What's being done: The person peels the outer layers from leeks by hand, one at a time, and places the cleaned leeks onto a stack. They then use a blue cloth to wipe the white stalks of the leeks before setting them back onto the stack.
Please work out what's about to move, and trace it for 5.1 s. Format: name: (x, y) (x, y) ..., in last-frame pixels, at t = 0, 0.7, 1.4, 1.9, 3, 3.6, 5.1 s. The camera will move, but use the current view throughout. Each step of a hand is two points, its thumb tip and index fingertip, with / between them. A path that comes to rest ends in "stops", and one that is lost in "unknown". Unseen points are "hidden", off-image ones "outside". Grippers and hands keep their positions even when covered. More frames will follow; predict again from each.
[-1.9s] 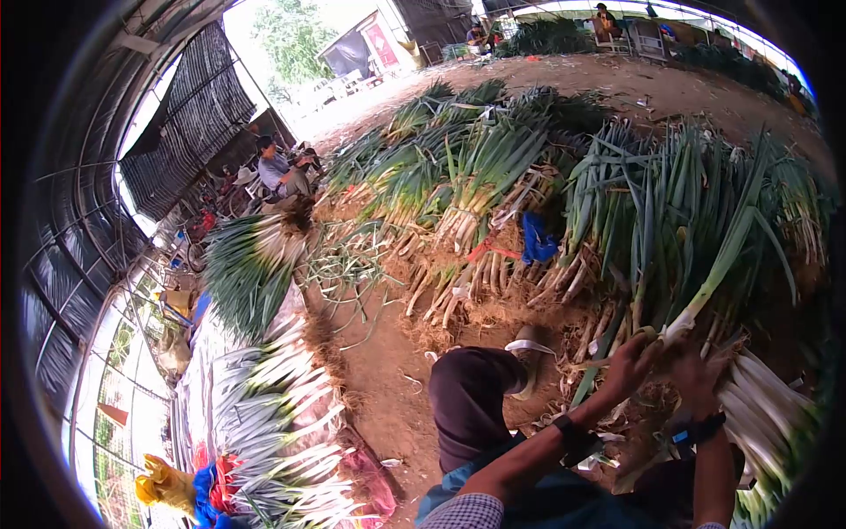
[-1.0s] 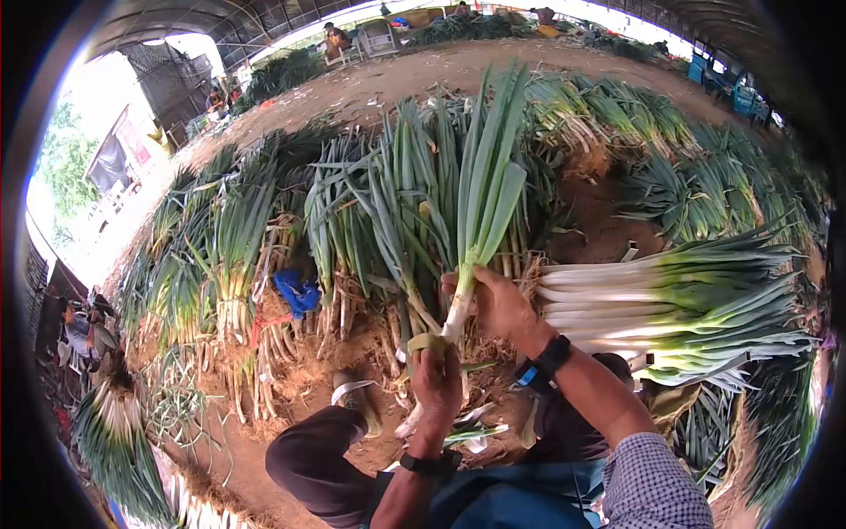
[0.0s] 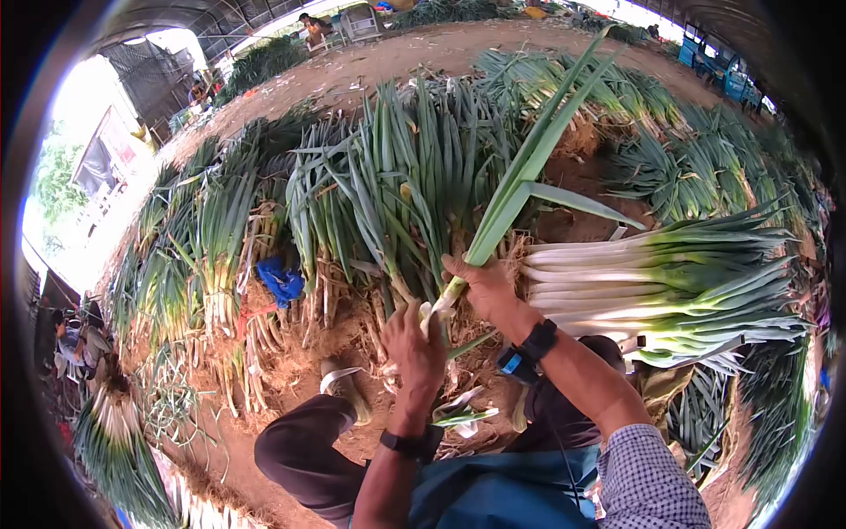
long leek with white stalk: (465, 274) (465, 275) (464, 279) (469, 263) (515, 229) (474, 211) (461, 235)
left hand: (434, 314)/(416, 301) (422, 313)/(421, 299) (425, 317)/(421, 319) (448, 314)/(447, 320) (472, 332)/(464, 327) (445, 344)/(443, 345) (425, 364)/(411, 347)
right hand: (449, 259)/(453, 261) (462, 252)/(457, 251) (463, 252)/(449, 253) (476, 223)/(457, 230) (535, 176)/(523, 189) (476, 224)/(461, 233) (461, 246)/(442, 251)

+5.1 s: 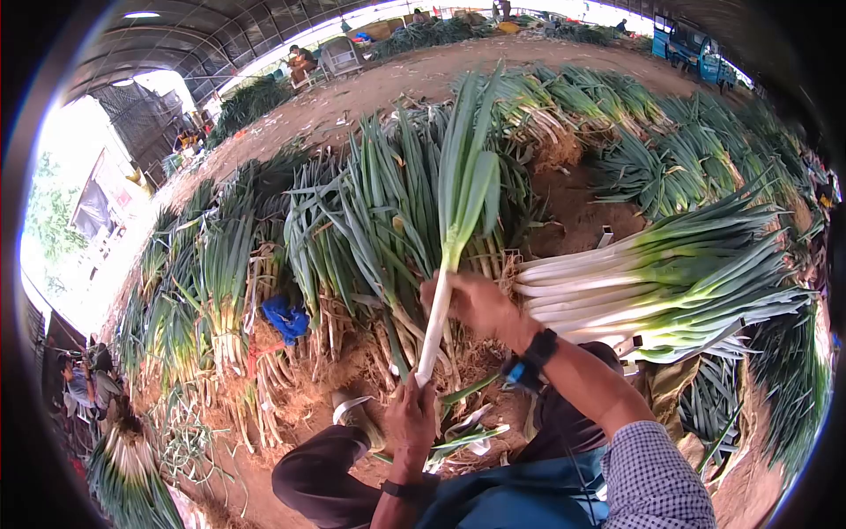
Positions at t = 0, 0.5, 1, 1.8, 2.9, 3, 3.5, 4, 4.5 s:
long leek with white stalk: (449, 262) (451, 259) (462, 247) (458, 254) (509, 246) (505, 246) (505, 246) (492, 262) (505, 239)
left hand: (428, 386)/(413, 371) (431, 386)/(423, 378) (443, 331)/(431, 320) (439, 340)/(437, 334) (433, 370)/(419, 352) (444, 367)/(432, 352) (456, 357)/(452, 348) (456, 357)/(455, 353) (468, 371)/(470, 366)
right hand: (450, 273)/(432, 279) (461, 265)/(443, 273) (457, 254)/(450, 257) (457, 260)/(447, 259) (506, 213)/(491, 215) (501, 211)/(485, 214) (517, 210)/(494, 218) (486, 224)/(486, 233) (496, 225)/(493, 232)

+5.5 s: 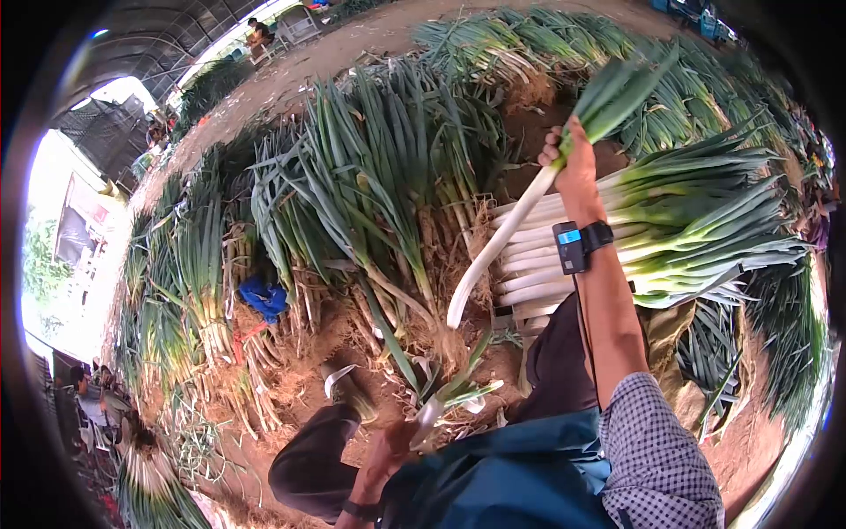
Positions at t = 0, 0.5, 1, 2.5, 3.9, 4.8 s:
long leek with white stalk: (551, 169) (494, 177) (467, 206) (486, 198) (435, 175) (437, 187)
left hand: (416, 432)/(410, 425) (418, 348)/(420, 342) (412, 306)/(405, 291) (382, 360)/(381, 367) (429, 374)/(433, 361) (421, 402)/(423, 389)
right hand: (572, 118)/(557, 131) (531, 125)/(497, 136) (475, 162)/(461, 158) (495, 154)/(491, 152) (440, 215)/(430, 226) (433, 220)/(429, 222)

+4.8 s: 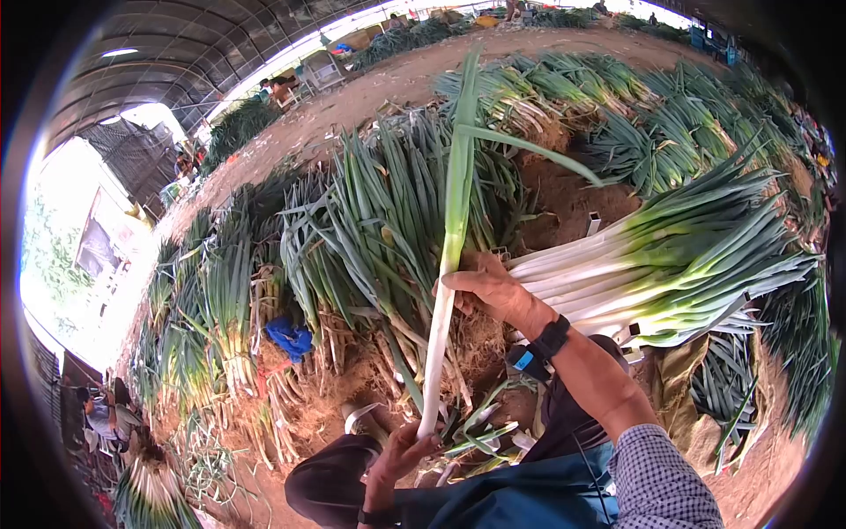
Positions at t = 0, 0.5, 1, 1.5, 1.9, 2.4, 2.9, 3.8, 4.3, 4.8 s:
long leek with white stalk: (452, 246) (461, 261) (512, 241) (516, 239) (501, 242) (506, 237) (502, 243) (523, 234) (498, 260) (490, 260)
left hand: (435, 438)/(438, 427) (432, 432)/(441, 425) (430, 416)/(431, 420) (420, 438)/(416, 440) (431, 383)/(425, 375) (453, 368)/(446, 366) (423, 364)/(417, 358) (430, 395)/(422, 380) (457, 396)/(456, 393) (455, 386)/(455, 385)
right hand: (448, 276)/(444, 278) (461, 247)/(460, 245) (516, 195)/(517, 211) (535, 189)/(492, 201) (535, 186)/(488, 188) (544, 185)/(484, 180) (542, 187)/(478, 192) (568, 184)/(509, 177) (510, 201)/(504, 214) (501, 200)/(497, 210)

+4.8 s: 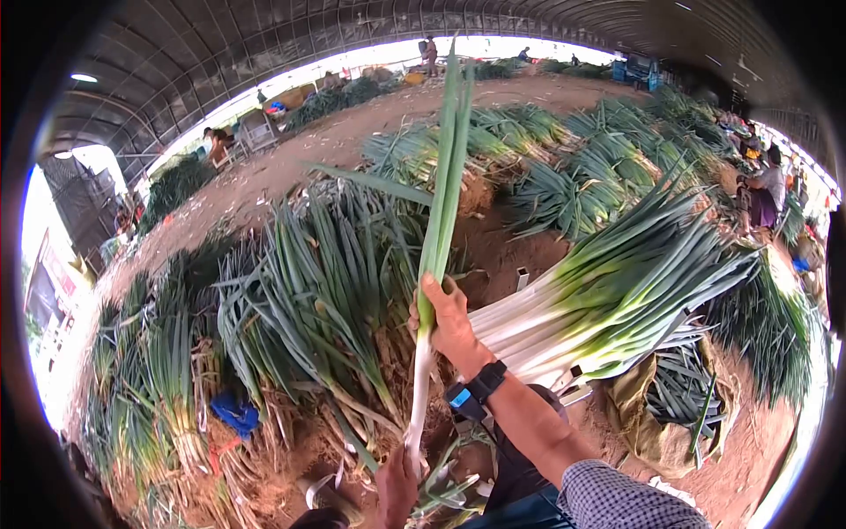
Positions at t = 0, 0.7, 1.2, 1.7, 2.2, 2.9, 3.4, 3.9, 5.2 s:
long leek with white stalk: (424, 331) (440, 316) (447, 310) (447, 311) (434, 322) (430, 328) (425, 327) (461, 302) (407, 333)
left hand: (408, 453)/(408, 451) (345, 457)/(355, 459) (349, 466)/(345, 460) (400, 444)/(394, 436) (400, 421)/(406, 425) (405, 434)/(402, 431) (391, 432)/(387, 430) (334, 451)/(341, 454) (386, 426)/(376, 420)
right hand: (429, 275)/(426, 283) (441, 274)/(440, 283) (456, 262)/(448, 263) (461, 259)/(439, 257) (445, 271)/(425, 270) (433, 278)/(418, 274) (436, 271)/(408, 274) (492, 250)/(457, 251) (403, 311)/(400, 312)

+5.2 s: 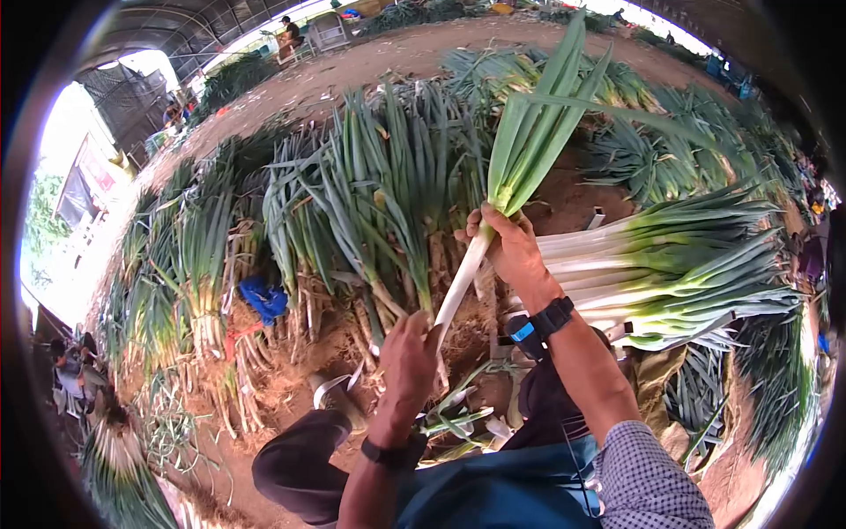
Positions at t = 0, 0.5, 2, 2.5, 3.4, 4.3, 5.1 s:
long leek with white stalk: (486, 231) (477, 248) (482, 243) (460, 287) (434, 281) (730, 153) (650, 259)
blue cloth: (263, 299) (263, 299) (245, 251) (460, 330) (424, 330) (574, 236) (551, 284)
left hand: (436, 329)/(426, 322) (416, 307)/(416, 307) (228, 262)/(228, 256) (441, 304)/(435, 292) (425, 310)/(422, 304) (544, 243)/(560, 213) (523, 292)/(544, 272)
right hand: (489, 207)/(484, 208) (476, 227)/(470, 226) (493, 219)/(483, 228) (473, 256)/(453, 253) (455, 250)/(428, 252) (789, 123)/(782, 110) (656, 275)/(657, 259)

